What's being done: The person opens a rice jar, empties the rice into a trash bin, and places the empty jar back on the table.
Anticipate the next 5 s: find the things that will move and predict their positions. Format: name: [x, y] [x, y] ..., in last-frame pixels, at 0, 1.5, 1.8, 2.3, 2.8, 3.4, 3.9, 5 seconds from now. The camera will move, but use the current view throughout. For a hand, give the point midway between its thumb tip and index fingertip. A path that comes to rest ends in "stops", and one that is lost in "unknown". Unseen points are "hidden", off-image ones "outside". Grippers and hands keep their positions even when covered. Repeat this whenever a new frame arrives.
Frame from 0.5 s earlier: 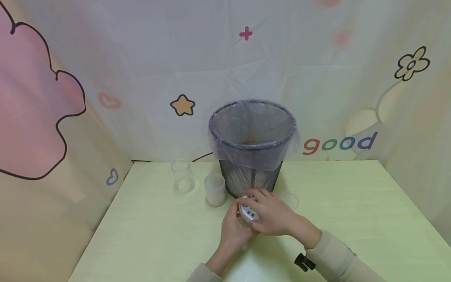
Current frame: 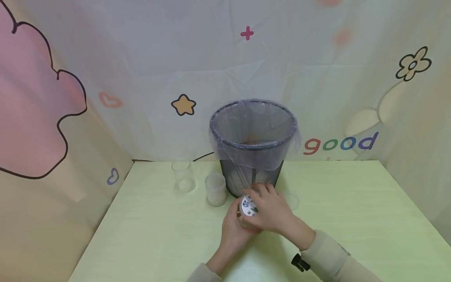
clear plastic rice jar: [245, 219] [244, 220] [244, 219] [244, 220] [244, 220] [243, 215] [238, 213] [228, 214]
round lid with green and white label: [251, 205] [251, 210] [251, 207] [251, 209] [251, 209] [252, 207] [264, 202] [280, 206]
left hand: [252, 207] [252, 207] [252, 206] [252, 207] [252, 207] [249, 205] [239, 206] [229, 208]
right hand: [242, 200] [243, 207] [242, 202] [241, 205] [243, 207] [243, 203] [252, 197] [267, 202]

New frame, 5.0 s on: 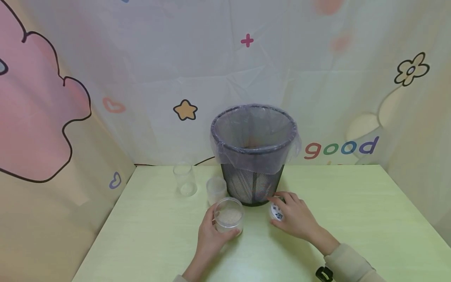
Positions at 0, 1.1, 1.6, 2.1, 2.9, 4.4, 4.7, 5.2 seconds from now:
clear plastic rice jar: [229, 218] [231, 220] [231, 221] [231, 220] [227, 216] [210, 193] [205, 191] [198, 183]
round lid with green and white label: [281, 210] [306, 209] [314, 208] stops
left hand: [230, 211] [232, 215] [233, 216] [232, 215] [228, 211] [212, 190] [207, 187] [201, 180]
right hand: [268, 206] [292, 204] [298, 203] [298, 201] [296, 199] [303, 170] [305, 162] [310, 151]

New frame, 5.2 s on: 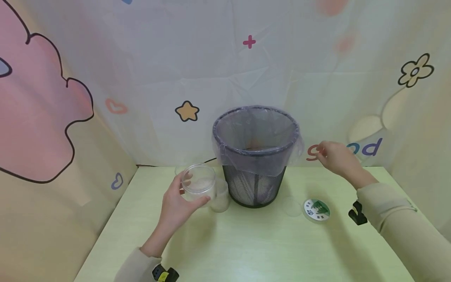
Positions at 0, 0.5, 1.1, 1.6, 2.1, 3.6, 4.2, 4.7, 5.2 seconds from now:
clear plastic rice jar: [199, 184] [195, 173] [192, 163] [190, 157] [190, 152] [202, 115] [212, 111] [219, 109] [226, 112]
left hand: [203, 182] [198, 172] [194, 161] [193, 156] [192, 151] [203, 118] [213, 113] [218, 111] [228, 113]
right hand: [313, 153] [308, 142] [301, 128] [295, 126] stops

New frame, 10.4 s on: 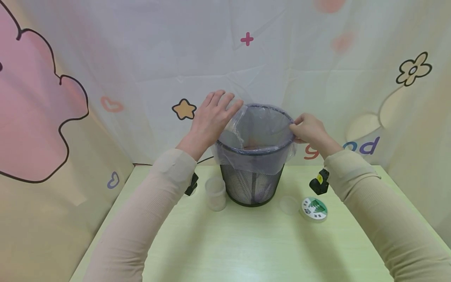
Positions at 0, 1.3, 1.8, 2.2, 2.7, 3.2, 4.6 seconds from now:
clear plastic rice jar: [231, 110] [234, 112] [230, 110] [231, 112] [237, 114] [235, 114] [238, 118]
left hand: [232, 111] [236, 119] [240, 120] [242, 121] [239, 119] [234, 115] [242, 121]

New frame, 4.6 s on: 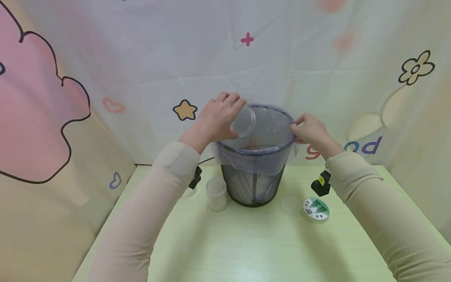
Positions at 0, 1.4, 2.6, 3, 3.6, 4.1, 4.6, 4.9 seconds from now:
left hand: [242, 121] [246, 110] [242, 108] [241, 107] [238, 106] [241, 109] [246, 112] [249, 115]

